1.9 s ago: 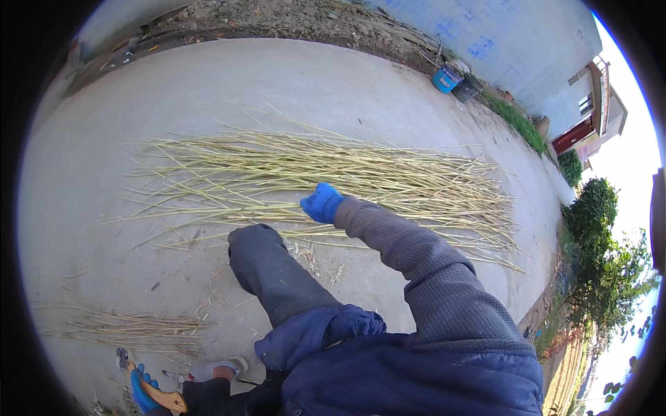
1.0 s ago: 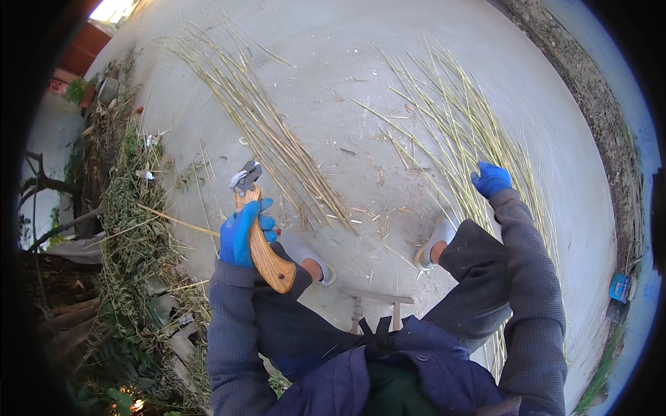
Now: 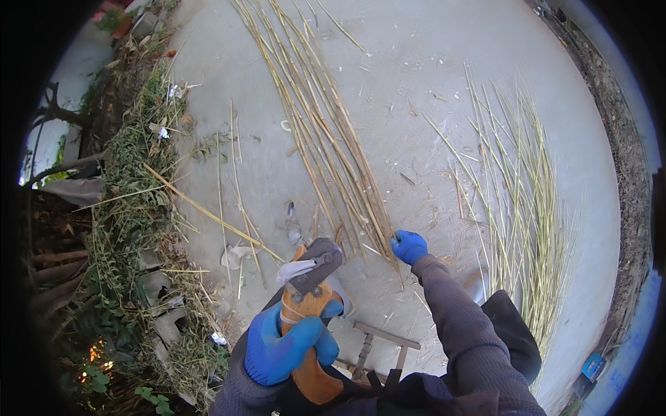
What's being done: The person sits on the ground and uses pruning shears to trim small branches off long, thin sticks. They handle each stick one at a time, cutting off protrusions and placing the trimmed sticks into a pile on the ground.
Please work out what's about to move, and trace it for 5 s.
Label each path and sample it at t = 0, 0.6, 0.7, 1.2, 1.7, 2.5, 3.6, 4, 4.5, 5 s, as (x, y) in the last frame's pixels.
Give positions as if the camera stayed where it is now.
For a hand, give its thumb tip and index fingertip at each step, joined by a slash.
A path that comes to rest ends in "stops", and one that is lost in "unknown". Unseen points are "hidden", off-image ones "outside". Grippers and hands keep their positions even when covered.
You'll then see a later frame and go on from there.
wooden-handled pruning shears: (304, 312) (309, 309) (311, 308) (282, 296) outside outside outside outside outside (389, 370)
long thin stick: (347, 125) hidden outside hidden (486, 404) (551, 342) (537, 298) outside outside hidden
left hand: (314, 321)/(327, 307) (314, 296)/(329, 283) (317, 292)/(333, 279) (279, 275)/(295, 264) outside/(357, 407) outside outside outside outside/(423, 413) (411, 371)/(409, 324)
right hand: (392, 240)/(397, 240) (454, 356)/(436, 337) (449, 349)/(427, 335) outside/(425, 411) outside/(435, 407) outside/(481, 397) (550, 396)/(513, 397) outside/(443, 411) outside outside

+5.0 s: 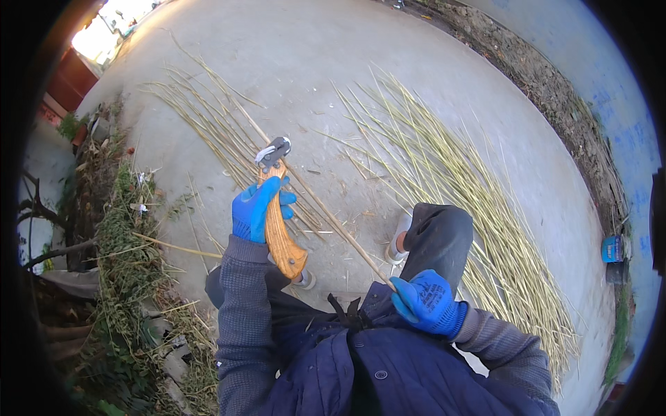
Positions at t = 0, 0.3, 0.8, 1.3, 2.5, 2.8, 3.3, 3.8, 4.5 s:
wooden-handled pruning shears: (273, 204) (282, 196) (296, 219) (257, 215) (243, 210) (221, 213) (202, 213) (125, 243) (200, 215)
long thin stick: (285, 167) (286, 155) (290, 174) (293, 203) (302, 220) (296, 220) (312, 229) (347, 250) (473, 233)
left hand: (265, 176)/(270, 174) (282, 175)/(288, 170) (286, 193)/(297, 193) (250, 194)/(261, 191) (235, 192)/(242, 191) (214, 194)/(221, 193) (195, 196)/(200, 195) (117, 232)/(124, 228) (215, 199)/(216, 198)
right hand: (396, 302)/(395, 282) (409, 285)/(402, 258) (376, 257)/(374, 249) (410, 281)/(401, 265) (390, 284)/(390, 275) (451, 306)/(448, 292) (497, 294)/(496, 290) (572, 297)/(570, 293) (541, 281)/(539, 285)

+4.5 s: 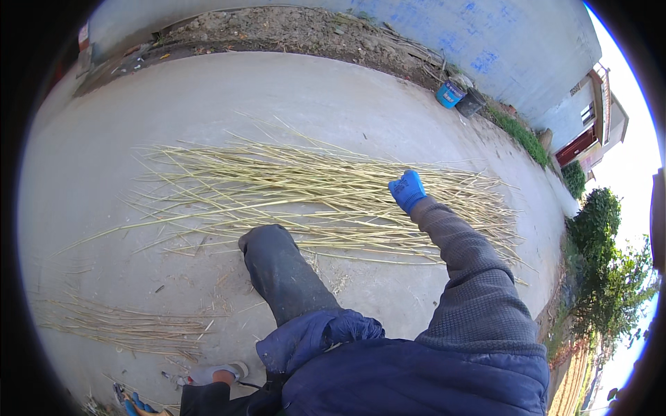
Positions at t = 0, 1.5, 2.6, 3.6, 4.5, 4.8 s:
wooden-handled pruning shears: (136, 406) (153, 389) (182, 400) (240, 406) (266, 399) (235, 389)
long thin stick: hidden (99, 315) (94, 305) (125, 278) (155, 255) (148, 260)
left hand: (128, 387)/(130, 382) (147, 385)/(159, 378) (171, 392)/(179, 383) (248, 404)/(248, 401) (276, 400)/(266, 399) (244, 391)/(244, 388)
right hand: (397, 189)/(399, 193) (216, 313)/(216, 311) (173, 346)/(177, 351) (160, 352)/(162, 342) (150, 290)/(147, 301) (143, 305)/(147, 325)

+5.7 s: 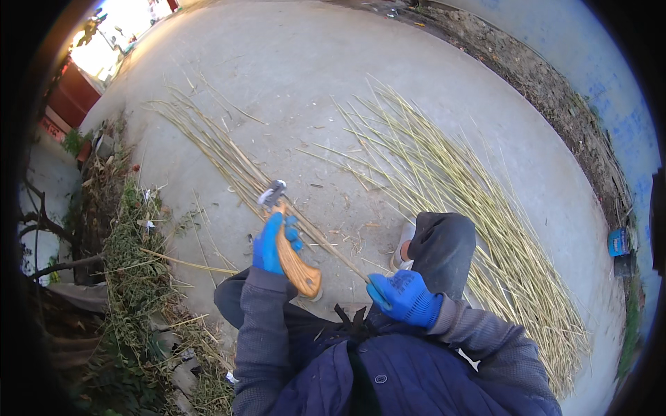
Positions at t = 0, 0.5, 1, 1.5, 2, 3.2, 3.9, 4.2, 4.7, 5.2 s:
wooden-handled pruning shears: (280, 237) (297, 235) (226, 227) (311, 264) (245, 234) (127, 273) (230, 242) (282, 246) (294, 248) (282, 253)
long thin stick: (279, 198) (295, 196) (277, 233) (306, 220) (288, 224) (393, 196) (469, 214) hidden hidden hidden
left hand: (278, 216)/(289, 219) (293, 213)/(303, 213) (217, 206)/(230, 208) (302, 238)/(314, 240) (239, 213)/(249, 215) (119, 261)/(129, 257) (229, 223)/(237, 224) (287, 231)/(296, 239) (303, 235)/(309, 242) (286, 239)/(297, 249)
right hand: (374, 292)/(377, 285) (375, 262)/(365, 259) (446, 323)/(435, 313) (358, 274)/(355, 267) (409, 302)/(398, 284) (574, 281)/(572, 279) (560, 302)/(563, 299) (480, 200)/(484, 190) (313, 210)/(311, 210) (312, 212)/(306, 219)

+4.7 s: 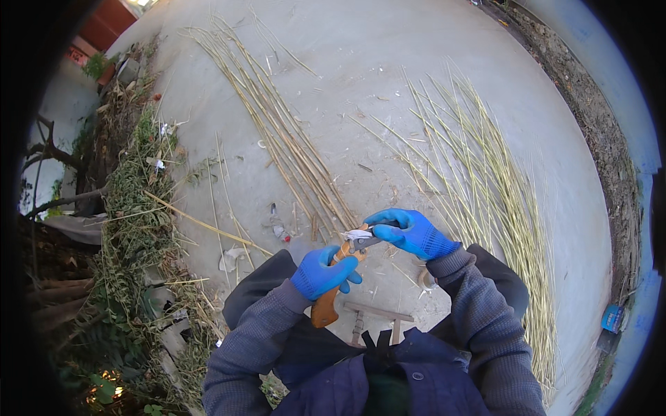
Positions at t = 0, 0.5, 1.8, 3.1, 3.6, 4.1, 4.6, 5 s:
wooden-handled pruning shears: (338, 267) (323, 275) (332, 256) (368, 374) (364, 377) (373, 375) (375, 369) (387, 331)
long, thicker, slightly crooked stick: hidden hidden (346, 129) (514, 187) (513, 240) (548, 231) (548, 211) (505, 180)
left hand: (355, 258)/(357, 262) (334, 262)/(342, 272) (346, 238)/(351, 240) (381, 382)/(382, 371) (374, 390)/(370, 378) (385, 387)/(379, 368) (388, 380)/(380, 366) (405, 341)/(401, 321)
right hand: (376, 229)/(369, 222) (363, 214)/(352, 216) (460, 275)/(458, 271) (493, 247)/(452, 230) (461, 321)/(433, 304) (552, 230)/(511, 226) (592, 176)/(543, 155) (548, 204)/(511, 167)

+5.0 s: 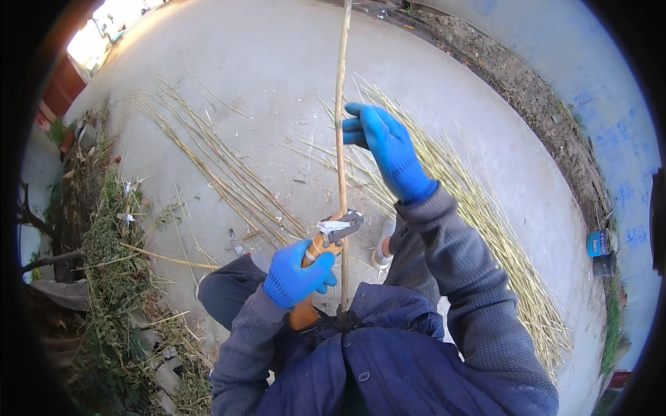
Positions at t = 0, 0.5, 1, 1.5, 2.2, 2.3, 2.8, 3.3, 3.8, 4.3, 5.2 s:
wooden-handled pruning shears: (316, 258) (324, 223) (265, 186) (287, 208) (310, 224) (286, 212) (268, 210) (191, 199) (307, 225) (150, 210) (200, 220)
long, thicker, slightly crooked stick: (339, 114) (309, 116) (304, 187) (315, 178) (314, 187) (305, 186) (309, 201) (292, 229) (312, 189) (311, 248) (459, 241)
left hand: (330, 258)/(328, 251) (334, 209)/(341, 214) (266, 165)/(274, 170) (287, 185)/(293, 187) (310, 201)/(314, 202) (285, 194)/(290, 194) (269, 193)/(272, 190) (189, 182)/(188, 185) (310, 205)/(312, 204) (147, 196)/(147, 197) (202, 199)/(207, 196)
right hand: (368, 111)/(349, 109) (351, 220)/(346, 214) (443, 308)/(440, 296) (375, 253)/(370, 253) (342, 222)/(340, 223) (360, 253)/(359, 250) (395, 267)/(385, 261) (458, 308)/(453, 298) (363, 237)/(361, 228) (471, 308)/(470, 304) (464, 237)/(464, 239)

